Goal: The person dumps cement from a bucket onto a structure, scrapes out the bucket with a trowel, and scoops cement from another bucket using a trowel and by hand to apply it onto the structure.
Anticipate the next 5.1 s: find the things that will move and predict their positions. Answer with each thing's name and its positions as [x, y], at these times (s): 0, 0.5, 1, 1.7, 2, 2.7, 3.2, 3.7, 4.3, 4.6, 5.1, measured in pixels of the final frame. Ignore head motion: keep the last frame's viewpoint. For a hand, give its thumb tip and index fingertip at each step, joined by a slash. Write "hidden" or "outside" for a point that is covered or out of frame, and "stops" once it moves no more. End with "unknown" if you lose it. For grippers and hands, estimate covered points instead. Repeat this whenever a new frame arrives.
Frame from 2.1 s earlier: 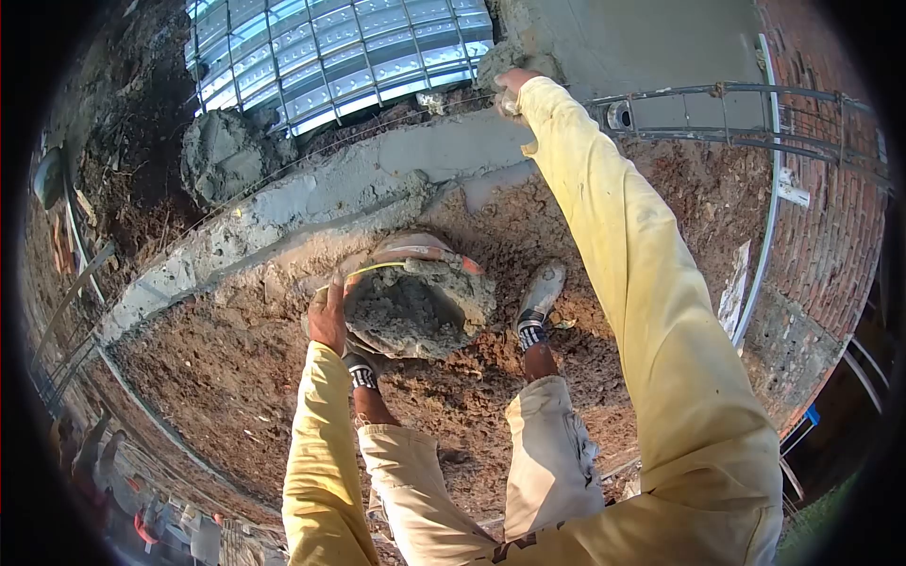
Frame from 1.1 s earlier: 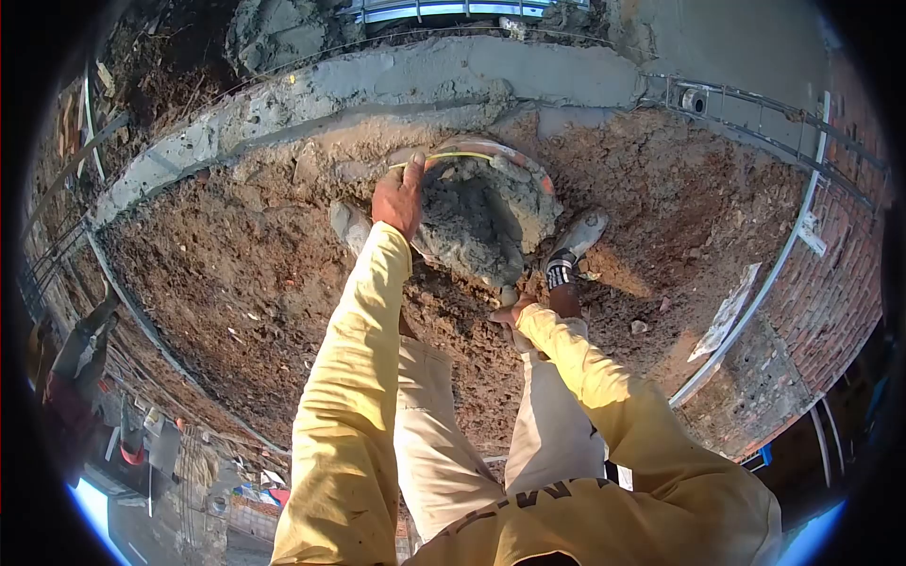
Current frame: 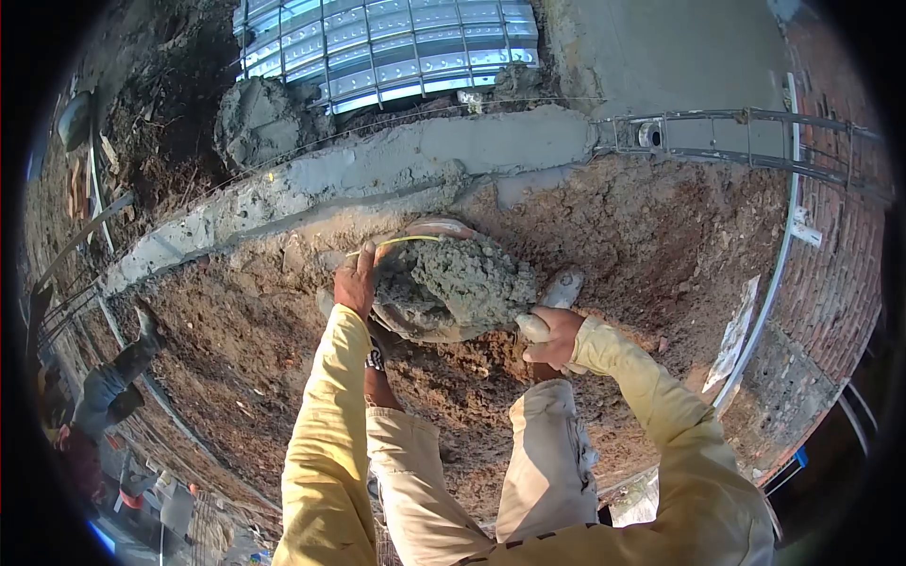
cement-caked orange bucket: [432, 280] [441, 278] [439, 281] [430, 291] [431, 288] [432, 278] [440, 276] [435, 281] [429, 285] [438, 287] [470, 284]
mason's trowel: [488, 294] [555, 75] [601, 121] [483, 285] [455, 281] [506, 288] [570, 62] [541, 262] [459, 319] [425, 313] [470, 316]
left hand: [370, 245]/[373, 260] [370, 248]/[370, 257] [368, 247]/[375, 259] [373, 263]/[385, 278] [369, 260]/[378, 271] [368, 243]/[369, 256] [368, 247]/[374, 261] [366, 245]/[367, 252] [369, 240]/[374, 253] [381, 256]/[392, 263] [416, 260]/[411, 279]
right hand: [526, 354]/[529, 331] [582, 117]/[595, 104] [608, 204]/[625, 179] [475, 319]/[497, 305] [466, 328]/[479, 294] [568, 340]/[560, 313] [575, 105]/[583, 95] [570, 331]/[582, 295] [443, 361]/[455, 336] [407, 344]/[410, 332] [465, 376]/[473, 349]

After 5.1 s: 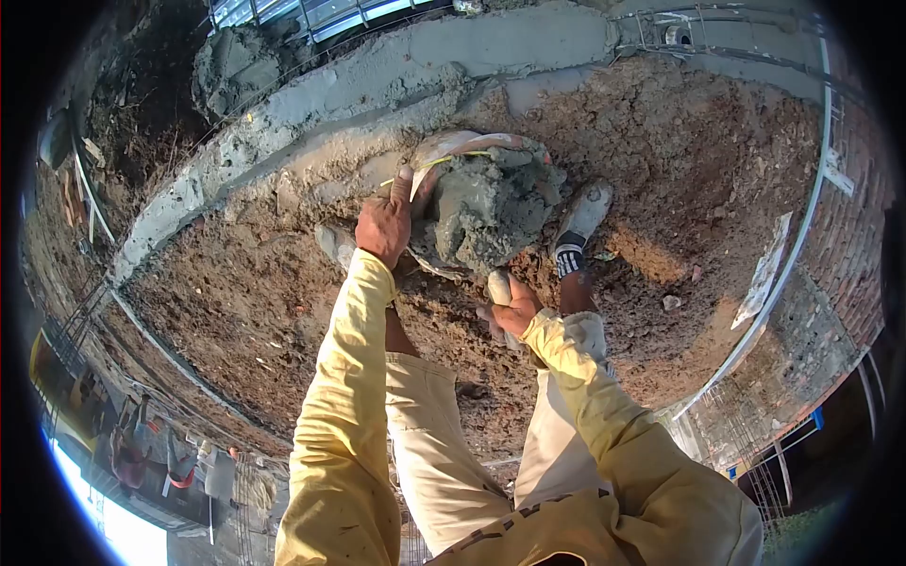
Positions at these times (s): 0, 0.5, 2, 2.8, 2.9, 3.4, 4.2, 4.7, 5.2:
cement-caked orange bucket: [478, 198] [462, 201] [463, 199] [461, 198] [461, 197] [457, 198] [463, 189] [464, 196] [465, 200]
mason's trowel: [484, 238] [534, 95] [510, 242] [455, 225] [461, 229] [512, 196] outside [533, 198] [496, 200]
left hand: [408, 174]/[408, 199] [387, 160]/[389, 182] [388, 159]/[398, 172] [381, 158]/[390, 178] [381, 159]/[387, 176] [382, 155]/[394, 181] [381, 155]/[390, 177] [383, 156]/[393, 167] [384, 158]/[404, 166]
right hand: [481, 311]/[490, 278] [543, 196]/[543, 174] [511, 272]/[519, 254] [456, 274]/[457, 255] [463, 280]/[463, 256] [553, 290]/[541, 249] [572, 5]/[538, 7] [557, 250]/[565, 232] [512, 264]/[514, 230]

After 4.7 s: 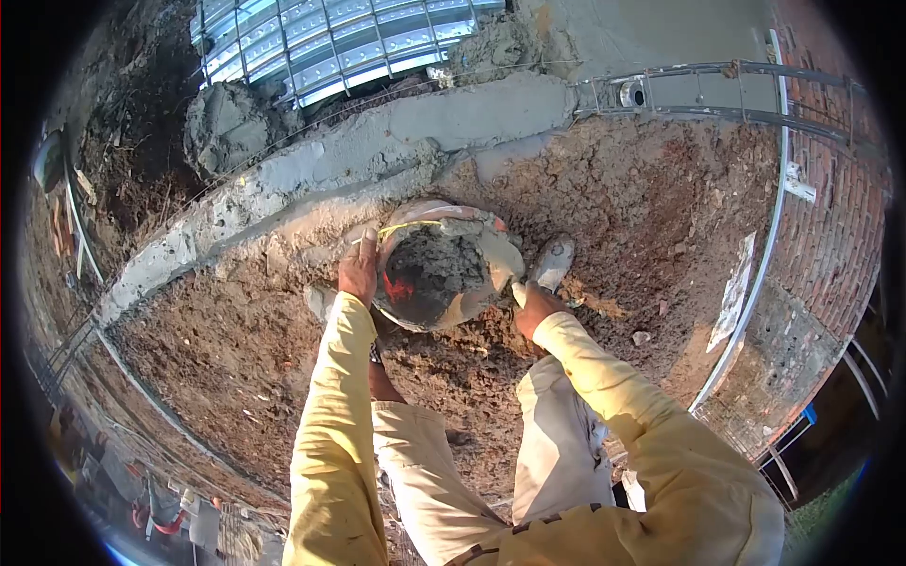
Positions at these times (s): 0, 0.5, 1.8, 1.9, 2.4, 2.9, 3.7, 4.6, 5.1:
mason's trowel: [501, 262] [469, 266] [492, 275] [487, 293] [438, 307] [485, 299] [541, 113] [444, 280] [465, 293]
left hand: [372, 232]/[379, 240] [373, 235]/[388, 239] [389, 245]/[404, 247] [378, 235]/[393, 241] [382, 237]/[392, 248] [381, 233]/[387, 248] [378, 235]/[383, 247] [378, 240]/[387, 247] [380, 246]/[398, 250]
right hand: [524, 306]/[530, 290] [485, 321]/[485, 291] [501, 310]/[509, 293] [494, 325]/[497, 304] [454, 348]/[456, 324] [529, 354]/[518, 336] [584, 152]/[548, 176] [466, 330]/[473, 302] [490, 327]/[507, 316]

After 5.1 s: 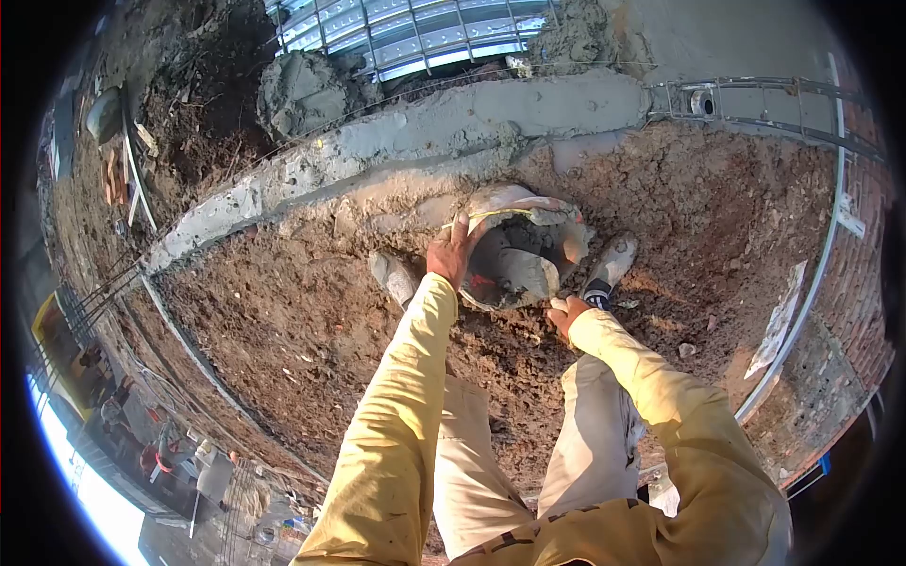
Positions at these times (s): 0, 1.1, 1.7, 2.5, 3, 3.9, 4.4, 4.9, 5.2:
cement-caked orange bucket: [520, 248] [509, 243] [497, 238] [494, 236] [503, 238] [498, 239] [501, 250] [507, 253] [520, 251]
mason's trowel: [532, 275] [509, 280] [492, 65] [422, 50] [346, 68] [519, 226] [515, 255] [553, 260] [560, 258]
left hand: [461, 214]/[475, 222] [442, 194]/[451, 221] [448, 198]/[448, 209] [451, 196]/[456, 212] [464, 204]/[468, 215] [457, 202]/[462, 213] [458, 224]/[463, 225] [466, 220]/[480, 227] [472, 222]/[483, 234]
right hand: [552, 310]/[569, 303] [533, 329]/[535, 302] [545, 117]/[552, 104] [454, 75]/[468, 69] [341, 109]/[357, 107] [523, 260]/[536, 233] [511, 291]/[516, 286] [566, 304]/[587, 280] [560, 279]/[576, 265]

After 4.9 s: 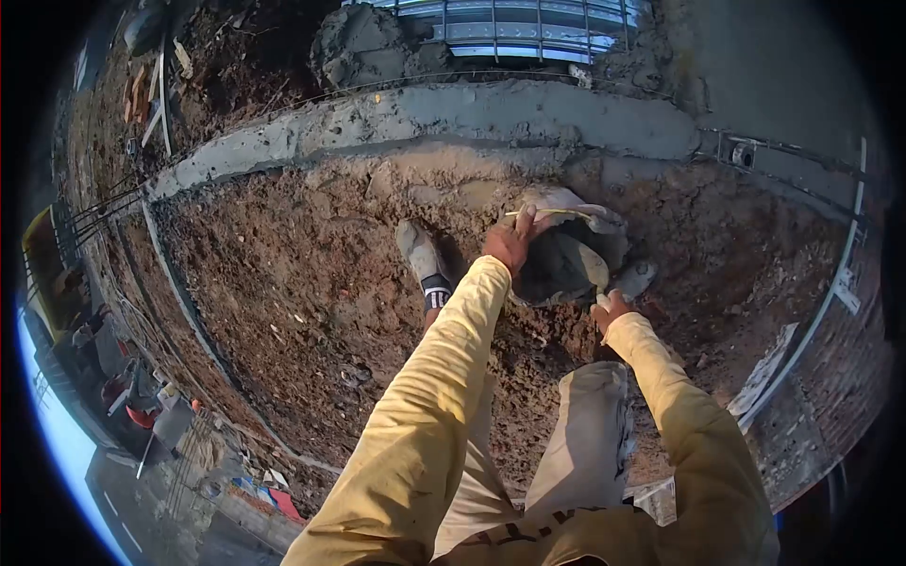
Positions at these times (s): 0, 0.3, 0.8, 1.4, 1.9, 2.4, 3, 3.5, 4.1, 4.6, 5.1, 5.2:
cement-caked orange bucket: [563, 248] [569, 249] [559, 238] [553, 232] [549, 225] [541, 224] [544, 229] [576, 239] [593, 246] [579, 244] [557, 235] [555, 235]
mason's trowel: [590, 266] [590, 266] [547, 261] [551, 251] [589, 69] [524, 41] [590, 244] [547, 256] [575, 284] [555, 267] [529, 246] [530, 249]
left hand: [535, 206]/[539, 218] [532, 211]/[536, 226] [520, 179]/[519, 204] [507, 173]/[505, 195] [510, 173]/[503, 199] [507, 173]/[502, 208] [508, 174]/[504, 202] [544, 185]/[535, 206] [576, 210]/[569, 227] [555, 200]/[558, 215] [508, 174]/[510, 196] [504, 171]/[508, 194]
right hand: [597, 309]/[617, 291] [587, 286]/[603, 276] [546, 306]/[560, 277] [575, 315]/[576, 290] [630, 134]/[631, 110] [514, 77]/[514, 72] [612, 306]/[618, 278] [552, 286]/[557, 274] [598, 277]/[591, 275] [592, 269]/[595, 261] [537, 287]/[542, 261] [541, 295]/[546, 264]

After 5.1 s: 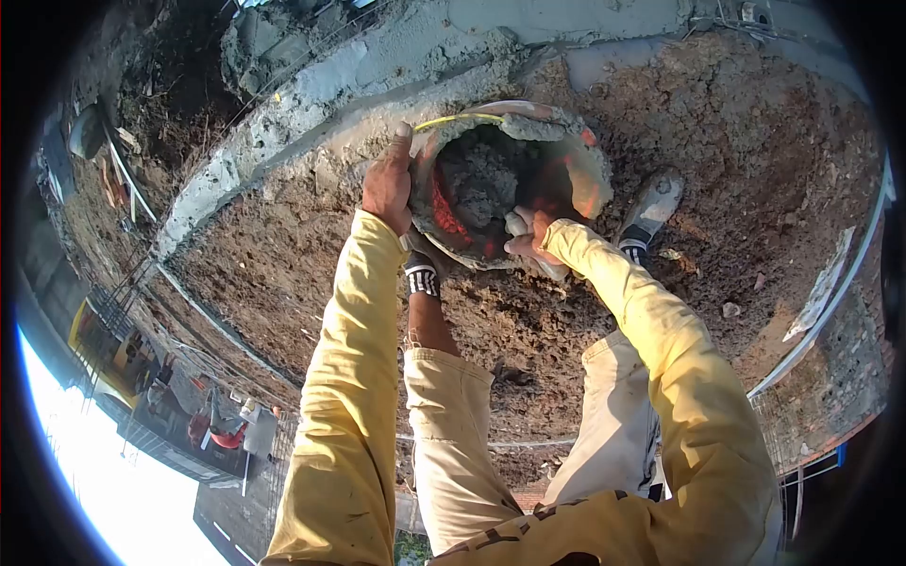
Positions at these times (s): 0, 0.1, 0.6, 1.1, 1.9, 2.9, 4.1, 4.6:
cement-caked orange bucket: [503, 184] [505, 183] [497, 185] [461, 179] [504, 185] [536, 190] [542, 201] [517, 199]
mason's trowel: [493, 198] [493, 201] [530, 47] outside [551, 161] [555, 167] hidden [556, 214]
left hand: [400, 130]/[422, 154] [399, 127]/[423, 151] [400, 121]/[418, 150] [389, 116]/[409, 145] [420, 114]/[449, 140] [441, 124]/[468, 139] [471, 162]/[505, 164] [430, 169]/[461, 177]
right hand: [509, 251]/[518, 210] [517, 260]/[524, 214] [610, 162]/[595, 118] outside [559, 192]/[569, 171] [562, 191]/[574, 168] [580, 168]/[600, 140] [557, 224]/[574, 197]

